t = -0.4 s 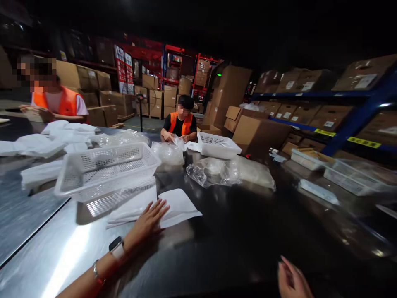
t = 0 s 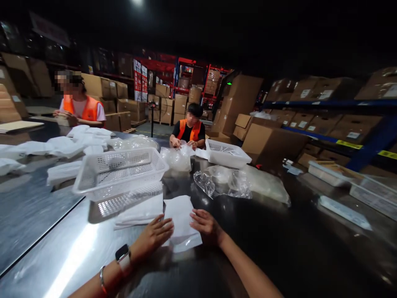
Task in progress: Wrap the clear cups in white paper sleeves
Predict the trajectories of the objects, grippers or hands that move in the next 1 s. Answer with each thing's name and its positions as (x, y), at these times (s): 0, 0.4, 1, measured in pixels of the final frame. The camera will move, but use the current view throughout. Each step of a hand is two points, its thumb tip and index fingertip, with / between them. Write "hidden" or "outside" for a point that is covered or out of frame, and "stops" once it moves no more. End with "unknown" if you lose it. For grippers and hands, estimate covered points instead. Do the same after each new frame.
white paper sleeve: (181, 222) (182, 243) (178, 261)
left hand: (166, 235)/(175, 235) (157, 252)/(171, 250) (155, 259)/(151, 282)
right hand: (195, 228)/(189, 225) (199, 261)/(189, 256) (204, 265)/(201, 287)

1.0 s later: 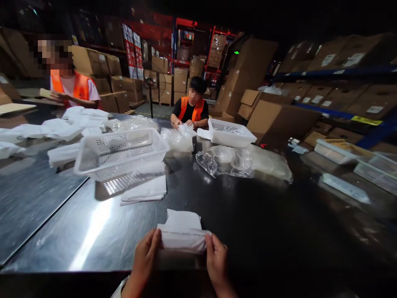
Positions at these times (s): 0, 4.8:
crinkled clear plastic bag: (225, 162) (246, 201)
left hand: (161, 230)/(159, 247) (174, 210)/(185, 209)
right hand: (207, 235)/(204, 251) (233, 195)/(231, 192)

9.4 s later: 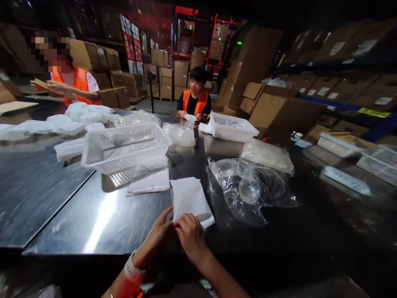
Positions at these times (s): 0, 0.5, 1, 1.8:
white paper sleeve: (191, 202) (192, 209) (190, 221) (188, 218)
left hand: (176, 221)/(175, 206) (175, 218)/(165, 202) (157, 231)/(163, 219) (168, 219)/(165, 234)
right hand: (178, 225)/(175, 227) (286, 255)/(283, 263) (241, 252)/(237, 246) (209, 230)/(202, 235)

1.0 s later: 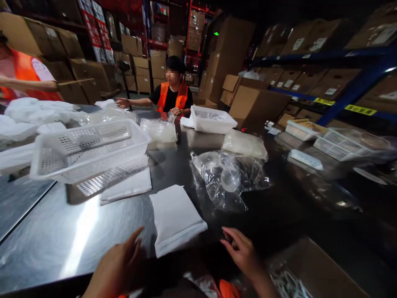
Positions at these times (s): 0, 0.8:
left hand: (140, 235)/(146, 221) (150, 221)/(149, 236)
right hand: (225, 238)/(221, 233) (194, 225)/(188, 229)

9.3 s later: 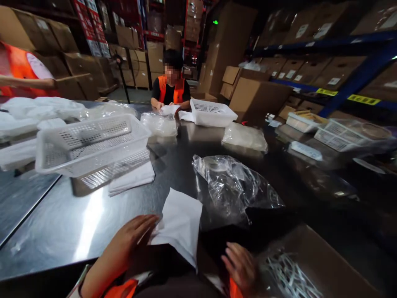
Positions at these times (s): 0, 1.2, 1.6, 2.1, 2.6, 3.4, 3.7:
white paper sleeve: (180, 223) (162, 214) (157, 222) (158, 224) (161, 234) (164, 207) (165, 208)
left hand: (147, 233)/(158, 219) (144, 260)/(155, 244) (114, 271)/(124, 264) (143, 255)/(155, 245) (138, 208)/(138, 215) (141, 210)/(143, 226) (142, 211)/(148, 219)

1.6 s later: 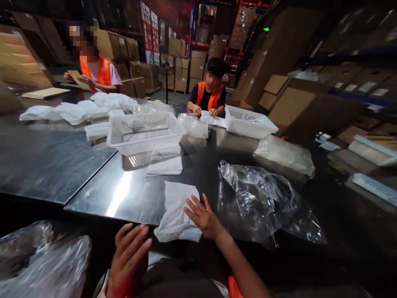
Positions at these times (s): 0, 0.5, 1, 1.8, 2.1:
white paper sleeve: (179, 212) (181, 214) (187, 221) (189, 200) (188, 202)
left hand: (145, 237)/(156, 233) (167, 234)/(177, 230) (173, 191)/(169, 198) (170, 196)/(168, 211) (168, 198)/(171, 207)
right hand: (192, 218)/(182, 209) (198, 229)/(185, 222) (213, 191)/(204, 200) (207, 199)/(207, 213) (206, 197)/(210, 214)

